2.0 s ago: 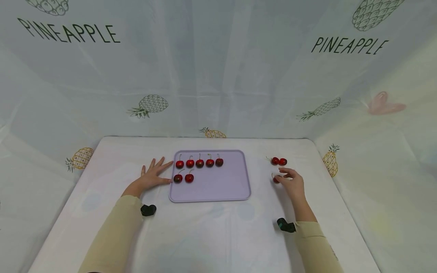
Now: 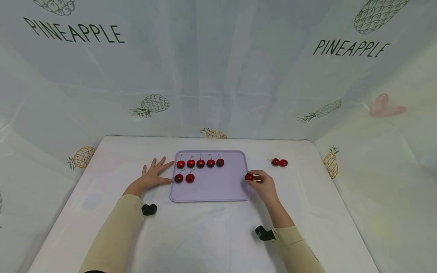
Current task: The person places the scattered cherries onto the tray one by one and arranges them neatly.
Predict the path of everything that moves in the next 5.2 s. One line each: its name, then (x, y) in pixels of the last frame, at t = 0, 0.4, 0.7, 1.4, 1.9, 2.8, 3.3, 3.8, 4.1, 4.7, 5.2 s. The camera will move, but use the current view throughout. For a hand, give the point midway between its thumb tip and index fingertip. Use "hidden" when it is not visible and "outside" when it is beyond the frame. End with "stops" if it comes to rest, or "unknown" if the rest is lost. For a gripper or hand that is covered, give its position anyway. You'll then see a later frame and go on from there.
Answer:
red cherry with stem: (249, 177) (236, 178) (226, 178) (209, 179) (203, 177) stops
right hand: (249, 178) (235, 180) (225, 180) (207, 182) (203, 179) (202, 179) (202, 180) (202, 180) (202, 179) (209, 176) (237, 168)

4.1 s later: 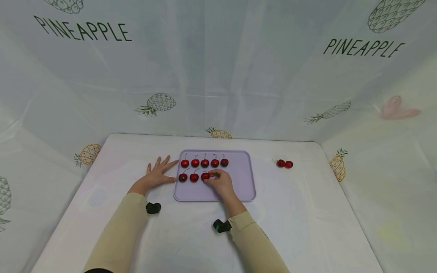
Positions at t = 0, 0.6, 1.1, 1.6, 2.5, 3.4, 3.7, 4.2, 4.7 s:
red cherry with stem: (281, 163) (281, 163) (281, 163) (281, 163) (281, 162) (277, 163) (270, 165) (258, 169) (242, 175)
right hand: (206, 179) (214, 176) (242, 168) (269, 166) (284, 165) (277, 164) (270, 166) (257, 173) (242, 179)

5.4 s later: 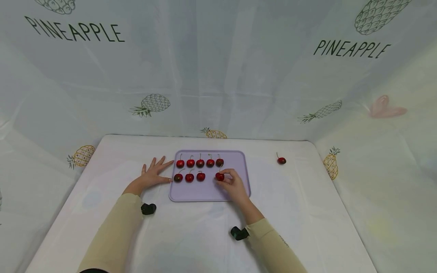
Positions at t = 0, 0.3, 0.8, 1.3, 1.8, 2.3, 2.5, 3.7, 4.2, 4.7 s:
red cherry with stem: (220, 177) (215, 177) (212, 176) stops
right hand: (219, 180) (216, 179) (213, 179) stops

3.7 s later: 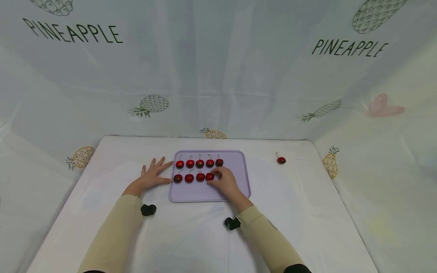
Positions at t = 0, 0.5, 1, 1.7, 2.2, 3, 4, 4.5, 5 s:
red cherry with stem: (281, 160) (281, 160) (281, 160) (281, 160) (281, 160) (281, 160) (280, 161) (271, 161) (254, 164)
right hand: (209, 180) (210, 180) (211, 180) (216, 177) (244, 165) (279, 161) (281, 163) (272, 163) (255, 167)

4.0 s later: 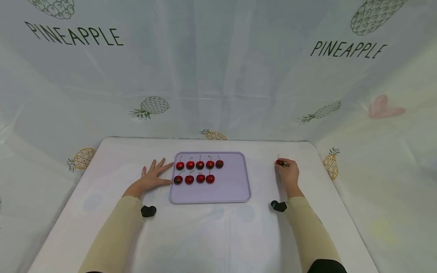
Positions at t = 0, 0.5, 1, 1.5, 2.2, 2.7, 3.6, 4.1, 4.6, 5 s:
red cherry with stem: (280, 162) (271, 162) (254, 165) (235, 174) (221, 179) stops
right hand: (281, 164) (272, 164) (255, 168) (235, 178) (221, 182) stops

